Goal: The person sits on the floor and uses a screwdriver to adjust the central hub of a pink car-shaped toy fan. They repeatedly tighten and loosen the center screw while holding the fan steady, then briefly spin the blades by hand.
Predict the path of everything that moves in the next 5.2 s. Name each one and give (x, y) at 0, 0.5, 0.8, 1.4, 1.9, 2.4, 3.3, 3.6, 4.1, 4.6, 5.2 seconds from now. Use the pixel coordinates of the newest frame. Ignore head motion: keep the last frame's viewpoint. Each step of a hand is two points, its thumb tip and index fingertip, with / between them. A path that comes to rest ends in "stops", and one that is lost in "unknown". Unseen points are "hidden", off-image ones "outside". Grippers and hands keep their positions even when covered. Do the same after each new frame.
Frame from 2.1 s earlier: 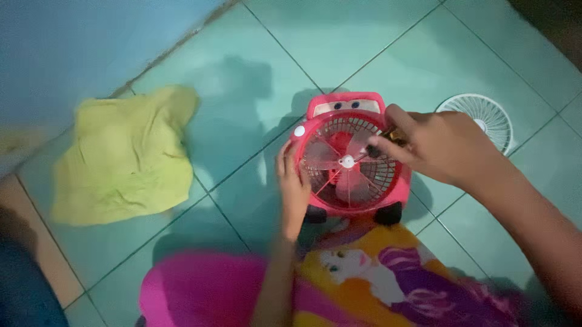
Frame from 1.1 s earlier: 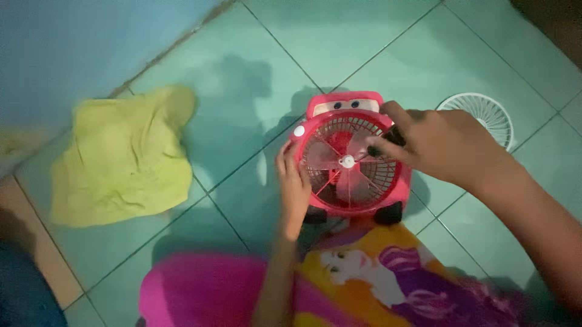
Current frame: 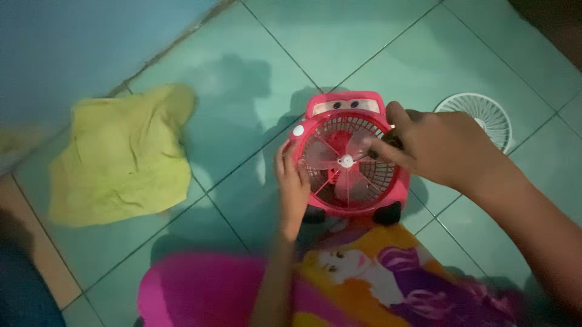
black and yellow screwdriver: (387, 142) (382, 144) (388, 137) (379, 146) (374, 147) (385, 142) (378, 147) (380, 146) (378, 147) (373, 145) (375, 142)
right hand: (373, 149)/(403, 125) (379, 140)/(399, 118) (375, 144)/(404, 120) (367, 164)/(377, 122) (371, 144)/(382, 116) (366, 145)/(391, 112) (376, 138)/(394, 116) (368, 149)/(376, 119) (363, 147)/(394, 118) (369, 152)/(371, 111) (369, 159)/(375, 112)

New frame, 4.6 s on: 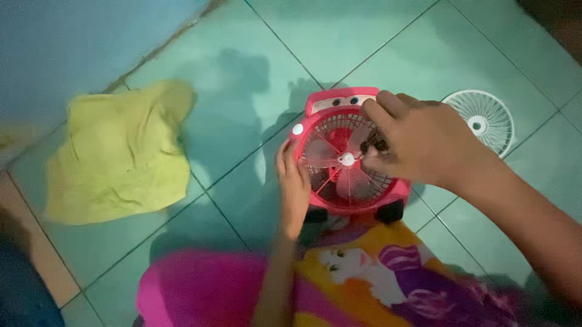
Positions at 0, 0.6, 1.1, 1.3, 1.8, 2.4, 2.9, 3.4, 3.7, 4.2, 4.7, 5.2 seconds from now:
black and yellow screwdriver: (375, 143) (376, 140) (381, 144) (383, 141) (381, 143) (384, 142) (385, 139) (382, 134) (386, 147) (393, 143) stops
left hand: (301, 161)/(294, 139) (300, 161)/(292, 138) (302, 162)/(293, 138) (302, 163)/(295, 139) (304, 167)/(296, 143) (305, 165)/(292, 138) (304, 165)/(289, 139) (326, 161)/(312, 140) (365, 166)/(351, 147) (349, 159)/(344, 147) (328, 166)/(329, 156) (328, 171)/(329, 158)
right hand: (370, 150)/(372, 108) (370, 157)/(376, 110) (375, 154)/(383, 125) (368, 145)/(383, 115) (375, 131)/(395, 117) (369, 136)/(402, 121) (371, 145)/(384, 114) (367, 138)/(387, 114) (379, 156)/(390, 124) (380, 141)/(400, 127) (384, 137)/(407, 128) (379, 148)/(405, 122)

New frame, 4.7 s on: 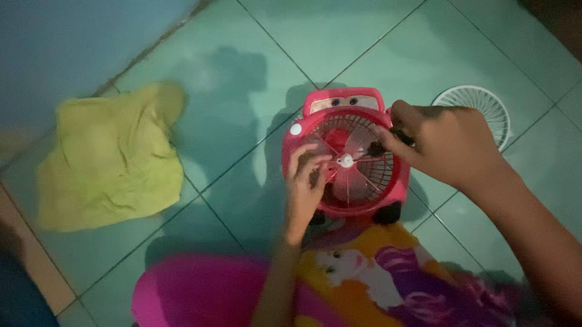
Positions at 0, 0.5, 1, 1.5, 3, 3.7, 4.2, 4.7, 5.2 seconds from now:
left hand: (326, 166)/(327, 156) (325, 171)/(326, 158) (329, 168)/(321, 153) (333, 169)/(322, 162) (333, 166)/(326, 165) (329, 165)/(329, 173) (317, 164)/(318, 165) (316, 163)/(324, 175) (317, 168)/(323, 175)
right hand: (382, 137)/(405, 128) (377, 148)/(403, 122) (371, 147)/(387, 115) (370, 137)/(394, 113) (378, 136)/(396, 115) (383, 143)/(393, 117) (386, 144)/(389, 115) (376, 125)/(391, 107) (381, 144)/(408, 124)

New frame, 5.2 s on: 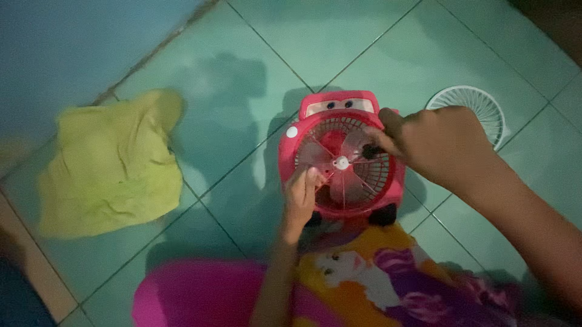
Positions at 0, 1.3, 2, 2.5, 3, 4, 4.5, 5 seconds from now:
left hand: (314, 170)/(320, 177) (301, 166)/(287, 139) (301, 164)/(283, 144) (299, 170)/(290, 144) (299, 168)/(289, 145) (298, 161)/(280, 146) (298, 164)/(286, 143) (298, 166)/(295, 157)
right hand: (375, 146)/(401, 126) (375, 158)/(392, 123) (369, 165)/(369, 117) (378, 166)/(376, 122) (383, 156)/(397, 122) (367, 156)/(376, 111) (365, 156)/(373, 124) (369, 165)/(368, 128)

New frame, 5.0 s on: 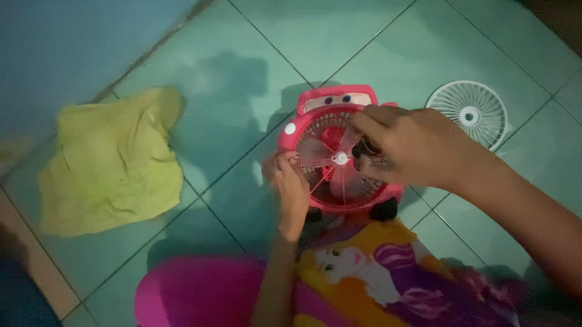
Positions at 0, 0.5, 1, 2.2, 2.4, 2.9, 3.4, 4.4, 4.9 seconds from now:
black and yellow screwdriver: (366, 146) (365, 145) (370, 144) (378, 136) (372, 148) (409, 141) (400, 176) (350, 133) (357, 129)
left hand: (295, 165)/(291, 156) (292, 162)/(280, 153) (295, 161)/(288, 156) (292, 161)/(280, 151) (291, 159)/(281, 151) (290, 156)/(281, 146) (291, 157)/(279, 142) (340, 168)/(336, 157) (341, 168)/(337, 159)
right hand: (364, 164)/(362, 126) (364, 159)/(367, 122) (364, 150)/(373, 113) (373, 142)/(384, 111) (366, 167)/(369, 130) (409, 143)/(421, 127) (400, 178)/(401, 164) (351, 171)/(346, 158) (352, 170)/(347, 157)

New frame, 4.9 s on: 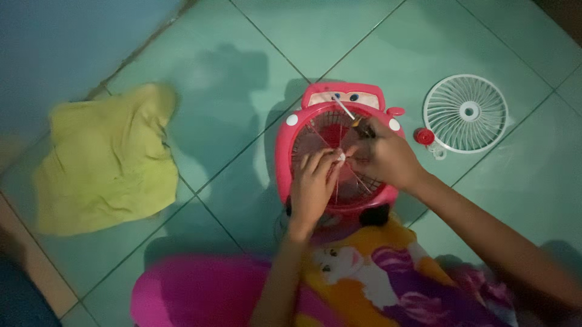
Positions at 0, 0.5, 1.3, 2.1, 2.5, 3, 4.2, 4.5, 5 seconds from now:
black and yellow screwdriver: (359, 124) (362, 132) (351, 121) (382, 143) (374, 170) (391, 181) (386, 187) (391, 187) (380, 186)
tiny metal screw: hidden hidden hidden (356, 161) (357, 171) hidden (338, 179) (340, 183) (331, 179)
left hand: (342, 164)/(338, 154) (341, 165)/(338, 150) (342, 163)/(338, 152) (348, 171)/(341, 150) (350, 178)/(347, 169) (317, 165)/(323, 160) (329, 181)/(324, 164) (332, 185)/(330, 176) (327, 181)/(321, 179)
right hand: (354, 165)/(349, 151) (352, 166)/(352, 153) (350, 158)/(345, 153) (366, 164)/(364, 164) (363, 174)/(359, 177) (391, 197)/(391, 173) (389, 201)/(384, 176) (396, 202)/(387, 177) (382, 200)/(374, 176)

